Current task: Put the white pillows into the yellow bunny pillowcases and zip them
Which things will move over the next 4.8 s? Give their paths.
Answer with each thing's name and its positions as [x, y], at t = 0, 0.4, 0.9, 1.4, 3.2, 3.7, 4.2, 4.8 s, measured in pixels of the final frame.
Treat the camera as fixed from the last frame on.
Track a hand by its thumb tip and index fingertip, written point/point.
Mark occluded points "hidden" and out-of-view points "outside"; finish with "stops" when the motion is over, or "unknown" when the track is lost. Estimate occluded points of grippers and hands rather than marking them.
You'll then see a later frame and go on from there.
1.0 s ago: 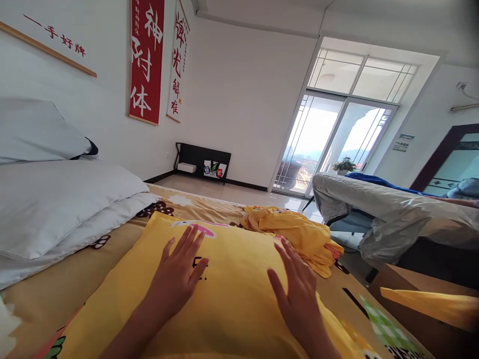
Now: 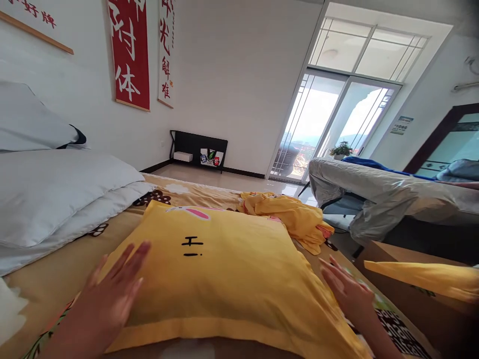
pillow in yellow bunny pillowcase: [221, 269] [221, 269] [219, 255] [216, 274] [222, 257] [220, 258] stops
left hand: [142, 278]/[153, 244] [229, 196]/[228, 182] [213, 219]/[213, 215] [170, 225]/[171, 214] [139, 199]/[140, 214] [150, 216]/[146, 214] [219, 203]/[219, 192] [174, 226]/[175, 215]
right hand: [321, 273]/[316, 264] [240, 202]/[241, 193] [238, 226]/[236, 221] [294, 272]/[292, 258] [321, 239]/[316, 245] [303, 257]/[301, 256] [265, 209]/[271, 199] [273, 253]/[274, 239]

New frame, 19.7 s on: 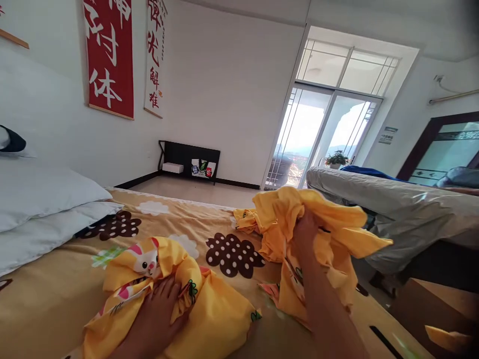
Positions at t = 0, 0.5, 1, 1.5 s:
pile of yellow pillowcases: hidden [292, 250] [283, 240] [291, 245]
yellow bunny pillowcase: [172, 299] [173, 305] [173, 307] [161, 321]
left hand: [184, 307]/[181, 285] [186, 307]/[181, 286] [186, 306]/[183, 287] [153, 257]/[158, 245]

